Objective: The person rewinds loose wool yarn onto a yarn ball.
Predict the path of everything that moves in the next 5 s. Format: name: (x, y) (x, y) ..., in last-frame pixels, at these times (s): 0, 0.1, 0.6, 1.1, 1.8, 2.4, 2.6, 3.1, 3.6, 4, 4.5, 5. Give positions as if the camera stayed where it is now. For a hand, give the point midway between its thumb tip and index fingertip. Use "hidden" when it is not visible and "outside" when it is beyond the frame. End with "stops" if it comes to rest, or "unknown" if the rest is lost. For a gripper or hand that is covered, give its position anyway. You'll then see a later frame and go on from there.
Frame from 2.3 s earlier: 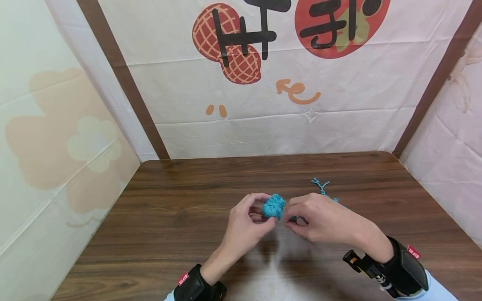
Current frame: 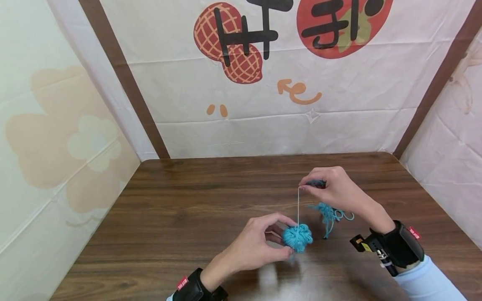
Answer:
turquoise yarn ball: (297, 237) (299, 236) (285, 209) (272, 199) (283, 217) (291, 220) (292, 222) (293, 221) (266, 194) (271, 201) (282, 220) (293, 231)
loose turquoise yarn: (329, 215) (329, 215) (324, 223) (333, 202) (317, 213) (324, 222) (325, 220) (330, 216) (326, 231) (321, 193) (322, 192) (321, 227)
left hand: (284, 237) (285, 237) (272, 212) (262, 202) (274, 215) (278, 221) (279, 223) (277, 221) (254, 198) (260, 203) (274, 220) (280, 229)
right hand: (292, 188) (292, 188) (287, 208) (277, 232) (280, 215) (285, 196) (288, 193) (293, 187) (280, 212) (277, 224) (279, 224) (285, 210)

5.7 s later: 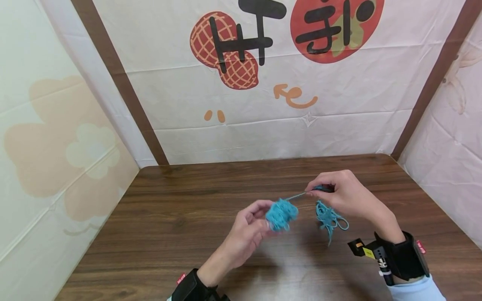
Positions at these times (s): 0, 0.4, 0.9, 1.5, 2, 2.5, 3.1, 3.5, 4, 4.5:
turquoise yarn ball: (282, 215) (260, 196) (278, 217) (293, 237) (294, 237) (258, 194) (265, 203) (281, 221) (293, 237) (296, 242)
loose turquoise yarn: (328, 217) (324, 234) (308, 217) (320, 233) (328, 223) (328, 224) (322, 236) (323, 237) (321, 236) (323, 231)
left hand: (264, 215) (247, 201) (266, 218) (278, 236) (275, 235) (244, 197) (254, 206) (270, 223) (277, 236) (279, 240)
right hand: (299, 196) (286, 217) (282, 226) (283, 216) (292, 205) (291, 207) (282, 225) (282, 224) (281, 222) (286, 216)

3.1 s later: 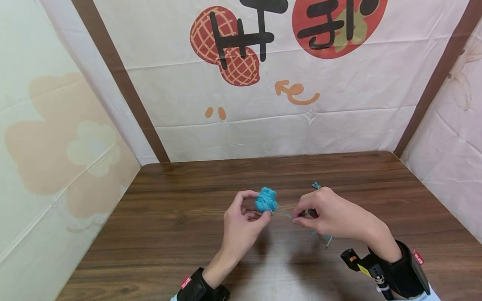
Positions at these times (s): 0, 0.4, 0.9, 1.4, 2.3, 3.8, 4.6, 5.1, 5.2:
turquoise yarn ball: (266, 201) (282, 220) (294, 236) (298, 241) (292, 229) (285, 226) (293, 230) (290, 216) (289, 217)
loose turquoise yarn: (324, 235) (324, 236) (323, 234) (324, 230) (331, 217) (319, 193) (325, 227) (324, 217) (323, 217)
left hand: (255, 204) (271, 221) (278, 234) (280, 238) (274, 230) (275, 224) (277, 229) (276, 217) (275, 218)
right hand: (283, 223) (283, 222) (282, 220) (287, 214) (301, 198) (281, 229) (283, 210) (283, 187) (283, 186)

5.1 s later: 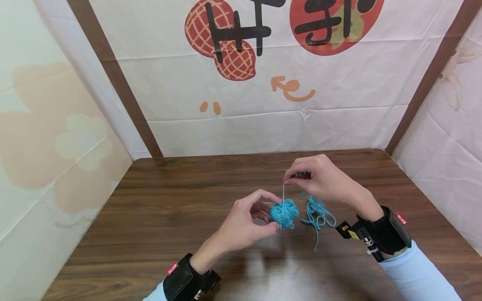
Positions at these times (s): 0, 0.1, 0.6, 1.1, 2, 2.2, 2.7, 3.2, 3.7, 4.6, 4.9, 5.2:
turquoise yarn ball: (284, 213) (284, 213) (285, 215) (275, 186) (279, 197) (280, 200) (273, 185) (284, 203) (288, 209) (275, 192) (267, 183) (278, 195)
loose turquoise yarn: (318, 214) (317, 213) (318, 212) (319, 212) (319, 215) (318, 215) (313, 222) (312, 212) (312, 208) (313, 209) (315, 226) (313, 220)
left hand: (270, 214) (269, 214) (270, 216) (258, 188) (267, 196) (267, 200) (262, 187) (268, 205) (273, 210) (259, 196) (258, 186) (270, 195)
right hand: (278, 184) (278, 183) (280, 176) (279, 179) (271, 188) (271, 189) (267, 205) (272, 189) (280, 181) (281, 186) (274, 211) (277, 204)

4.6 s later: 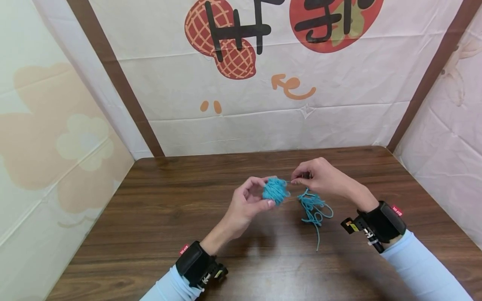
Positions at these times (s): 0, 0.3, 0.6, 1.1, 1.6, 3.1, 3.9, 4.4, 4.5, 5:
turquoise yarn ball: (276, 191) (268, 182) (279, 193) (289, 206) (291, 208) (291, 216) (263, 177) (278, 191) (280, 198) (285, 208)
loose turquoise yarn: (314, 207) (316, 224) (314, 219) (314, 218) (315, 219) (311, 213) (310, 213) (316, 221) (314, 222) (311, 217)
left hand: (260, 195) (259, 184) (271, 194) (279, 205) (276, 208) (275, 216) (250, 181) (267, 194) (269, 200) (273, 209)
right hand: (282, 184) (275, 209) (278, 203) (278, 197) (280, 194) (290, 171) (283, 202) (277, 208) (276, 208) (279, 202)

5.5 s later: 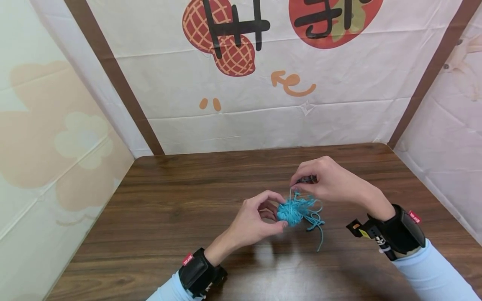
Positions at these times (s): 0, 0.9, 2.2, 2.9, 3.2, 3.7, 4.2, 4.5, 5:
turquoise yarn ball: (290, 213) (290, 216) (266, 184) (272, 194) (283, 208) (289, 213) (290, 218) (292, 221) (292, 224)
loose turquoise yarn: (311, 213) (310, 211) (310, 212) (312, 227) (309, 221) (311, 220) (311, 218) stops
left hand: (275, 213) (275, 217) (252, 188) (260, 196) (270, 207) (275, 213) (275, 219) (277, 222) (276, 225)
right hand: (284, 189) (288, 172) (290, 201) (273, 212) (276, 203) (279, 193) (282, 185) (283, 180) (286, 174)

